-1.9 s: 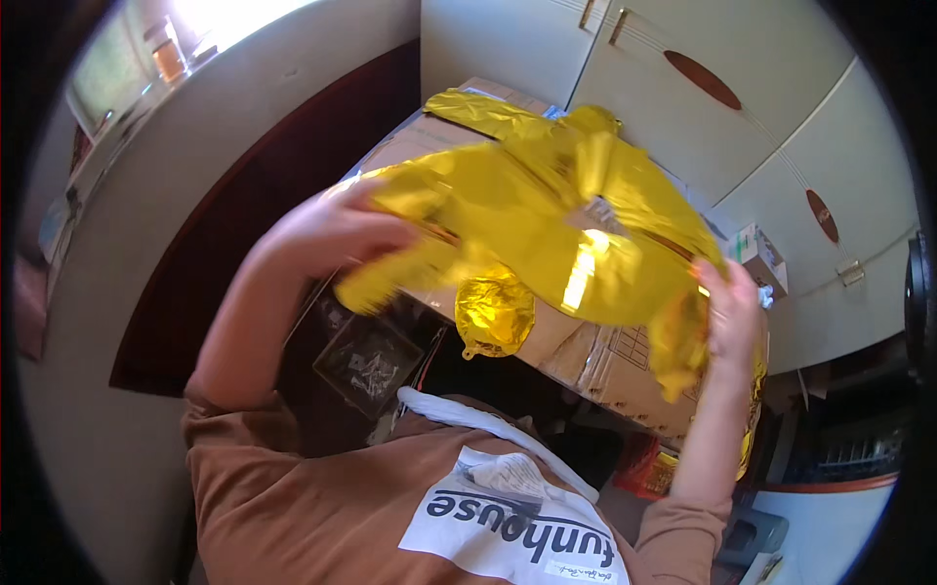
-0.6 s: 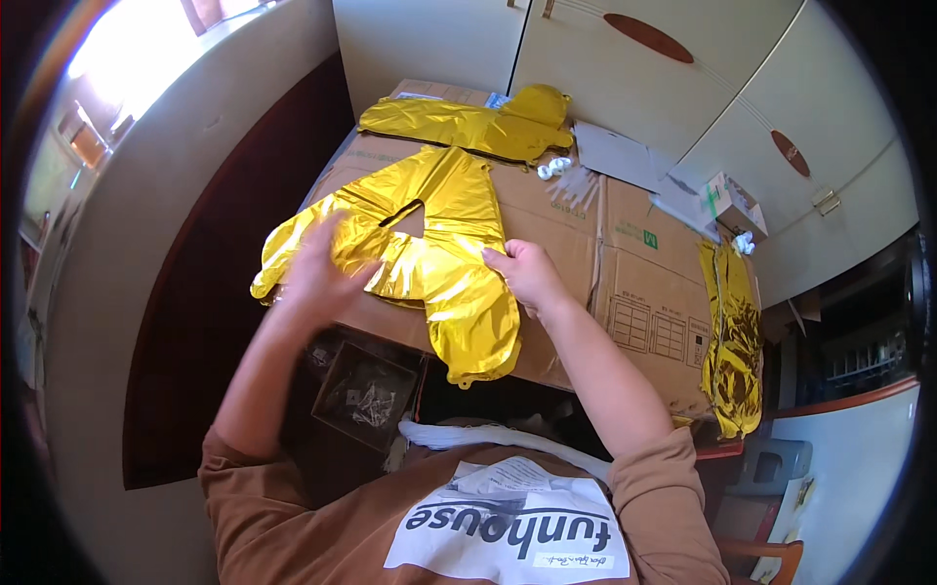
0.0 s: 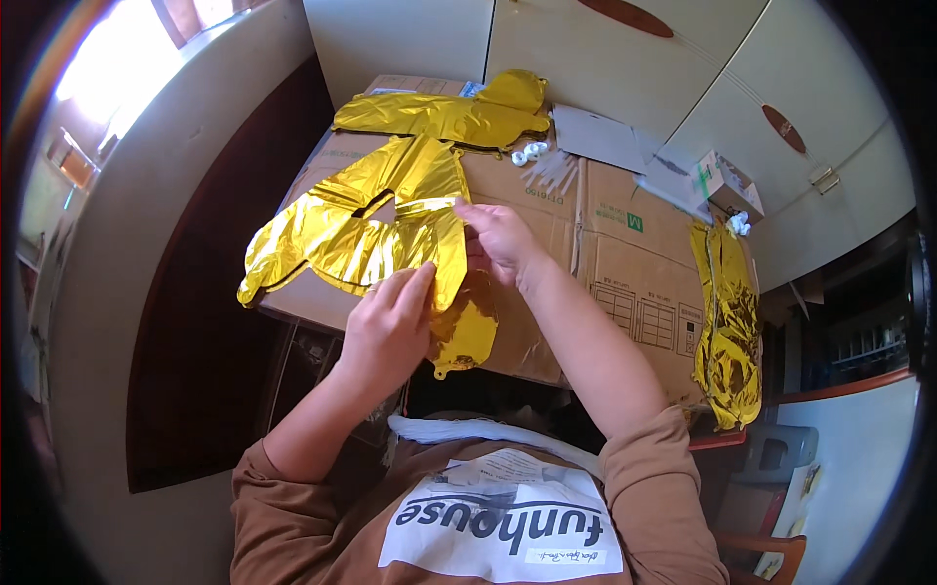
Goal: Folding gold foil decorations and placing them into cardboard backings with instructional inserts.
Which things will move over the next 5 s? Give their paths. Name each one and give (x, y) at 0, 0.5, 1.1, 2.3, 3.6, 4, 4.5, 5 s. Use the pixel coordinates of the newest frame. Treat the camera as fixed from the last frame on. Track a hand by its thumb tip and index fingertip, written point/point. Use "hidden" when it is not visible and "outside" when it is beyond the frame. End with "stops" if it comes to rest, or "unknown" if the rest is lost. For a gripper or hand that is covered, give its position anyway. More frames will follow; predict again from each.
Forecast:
gold foil letter A balloon: (384, 231) (383, 207) (393, 235) (422, 227) stops
gold foil letter A balloon: (461, 329) (443, 279) (615, 312) (596, 317) (601, 299) (613, 299) (598, 281) (592, 286)
left hand: (420, 308)/(429, 262) (348, 228)/(351, 198) (465, 323)/(473, 285) (335, 227)/(315, 196) (489, 328)/(508, 288) (514, 379)/(542, 362) (499, 328)/(521, 310) (487, 334)/(494, 322)
right hand: (451, 205)/(442, 216) (481, 272)/(484, 265) (702, 331)/(701, 322) (613, 189)/(618, 192) (634, 275)/(643, 244) (637, 275)/(647, 247) (627, 265)/(634, 242) (633, 261)/(639, 239)

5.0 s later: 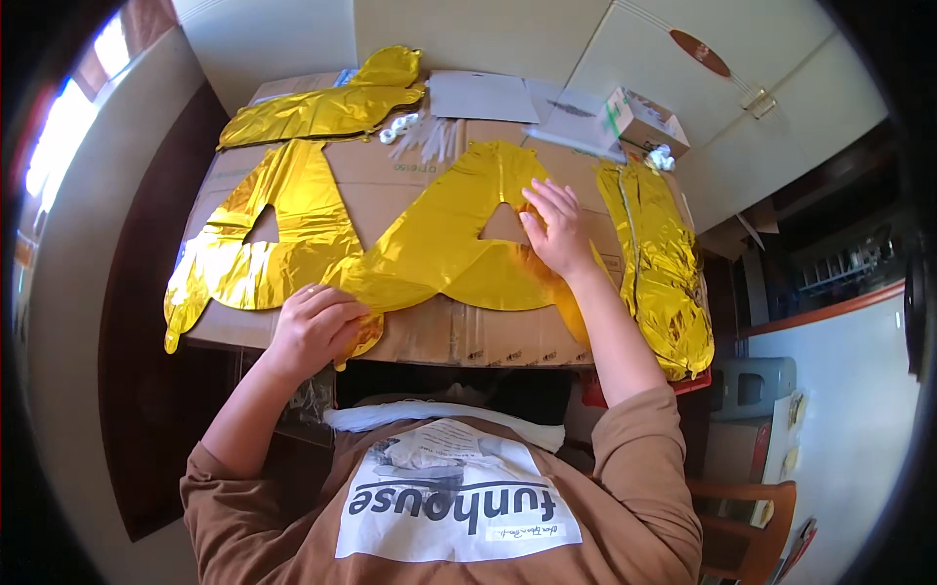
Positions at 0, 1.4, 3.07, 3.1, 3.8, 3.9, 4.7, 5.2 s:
gold foil letter A balloon: (476, 252) (445, 283) stops
gold foil letter L balloon: (659, 266) (643, 254) (562, 163) (558, 157) (520, 247) (523, 247) (509, 249) (509, 239)
left hand: (359, 325)/(360, 312) (551, 231)/(560, 207) (509, 81)/(504, 68) (499, 80)/(493, 68) (475, 209)/(468, 183) (485, 231)/(475, 197) (470, 247)/(459, 209) (387, 116)/(379, 109)
right hand: (525, 215)/(528, 191) (621, 200)/(643, 188) (589, 202)/(585, 178) (574, 210)/(563, 193) (540, 288)/(546, 276) (539, 292)/(544, 279) (535, 283)/(548, 265) (552, 267)/(568, 253)

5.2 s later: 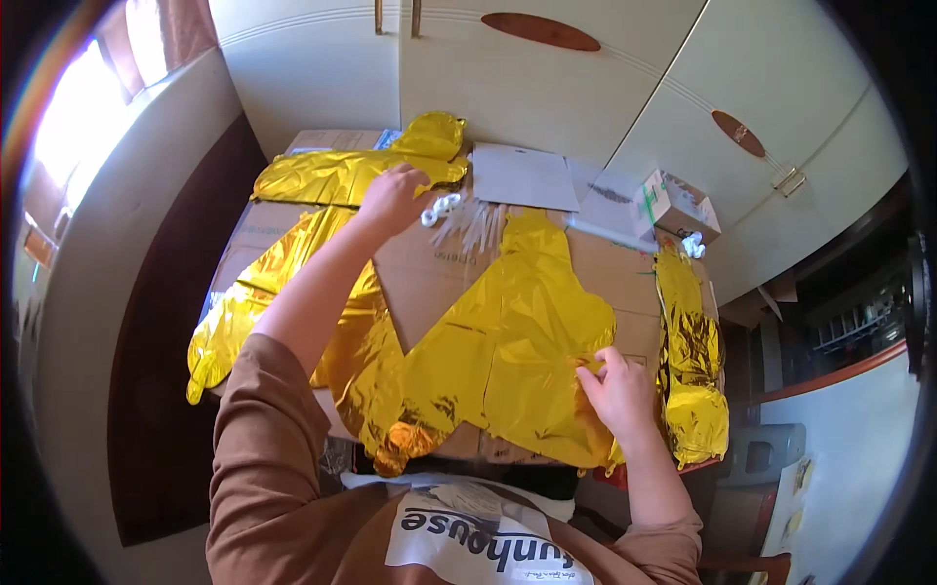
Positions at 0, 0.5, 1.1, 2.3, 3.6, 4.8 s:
stack of printed FALL insert cards: hidden hidden hidden hidden (645, 302) (620, 295)
left hand: (431, 195)/(424, 184) (439, 189)/(432, 179) (441, 185)/(427, 182) (531, 389)/(546, 369) (518, 356)/(528, 326) unknown
right hand: (583, 370)/(599, 356) (511, 208)/(513, 187) (513, 188)/(521, 193) (699, 474)/(698, 470) (657, 314)/(661, 317) (643, 309)/(641, 306)

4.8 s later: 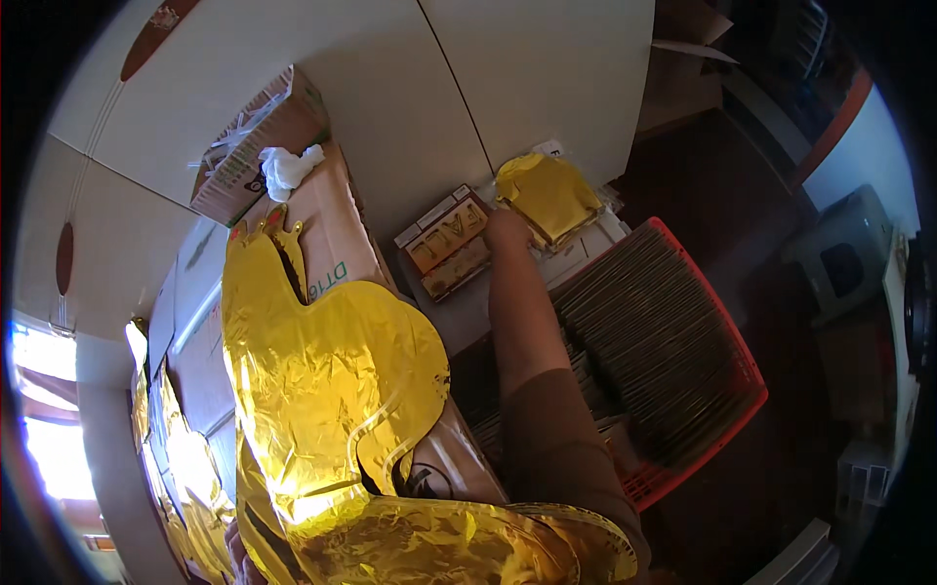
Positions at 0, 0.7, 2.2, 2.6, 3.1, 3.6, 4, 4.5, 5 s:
stack of printed FALL insert cards: (447, 243) (444, 248) (604, 172) (899, 235) (155, 547) (172, 483) (153, 499) (145, 530) (184, 534)
right hand: (494, 229)/(498, 224) (481, 242)/(497, 231) (642, 207)/(643, 193) (865, 411)/(872, 323) outside (219, 530)/(222, 495) (205, 557)/(201, 523) (187, 573)/(165, 535) (199, 563)/(180, 528)

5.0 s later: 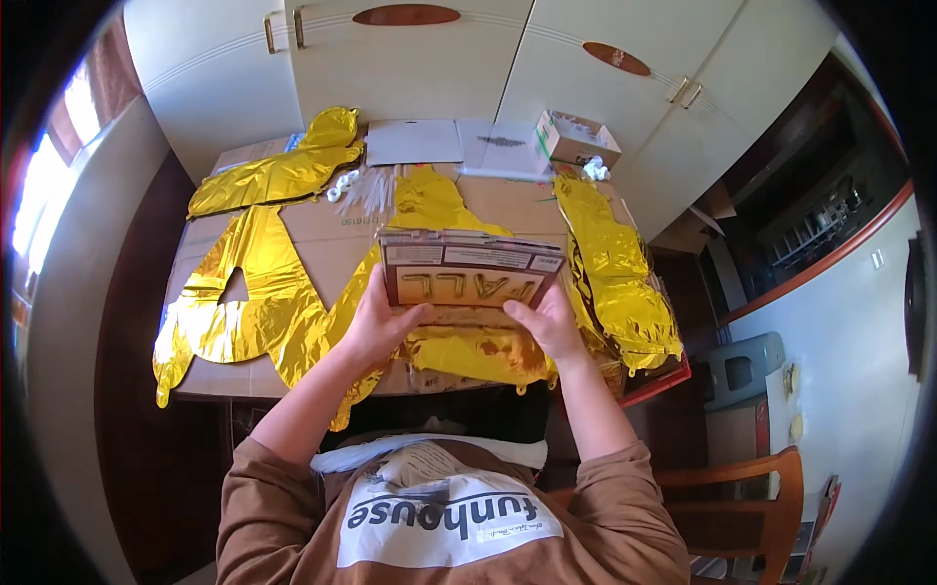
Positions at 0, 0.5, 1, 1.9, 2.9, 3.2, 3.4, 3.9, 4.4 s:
stack of printed FALL insert cards: (468, 278) (469, 289) (466, 266) (460, 227) (412, 268) (411, 267) (411, 267) (351, 316) (393, 355)
left hand: (428, 304)/(408, 264) (422, 303)/(407, 266) (422, 279)/(407, 241) (342, 269)/(390, 258) (287, 386)/(295, 378) (277, 455)/(269, 441) (262, 445)/(251, 433) (276, 432)/(304, 377) (367, 373)/(372, 322)
right hand: (509, 299)/(517, 263) (507, 301)/(510, 278) (503, 274)/(506, 249) (522, 235)/(513, 213) (466, 283)/(445, 268) (463, 282)/(440, 266) (462, 283)/(439, 268) (415, 370)/(413, 348) (442, 437)/(436, 361)

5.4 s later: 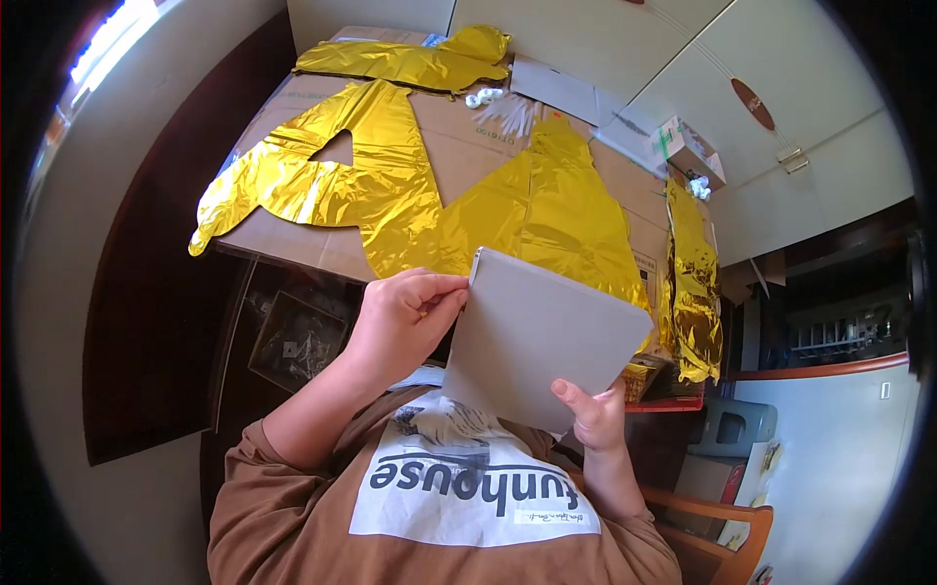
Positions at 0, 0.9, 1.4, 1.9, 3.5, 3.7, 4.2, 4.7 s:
stack of printed FALL insert cards: (539, 342) (545, 356) (544, 360) (542, 356) (494, 359) (500, 354) (501, 341) (515, 352)
left hand: (459, 297)/(465, 285) (474, 306)/(477, 281) (474, 313)/(473, 294) (466, 331)/(465, 320) (397, 316)/(386, 306) (299, 317)/(296, 310) (390, 302)/(389, 288) (427, 335)/(430, 325)
right hand: (557, 382)/(562, 358) (558, 402)/(570, 372) (556, 407)/(572, 378) (556, 406)/(569, 375) (518, 400)/(524, 372) (534, 396)/(539, 352) (533, 382)/(533, 335) (540, 402)/(555, 361)

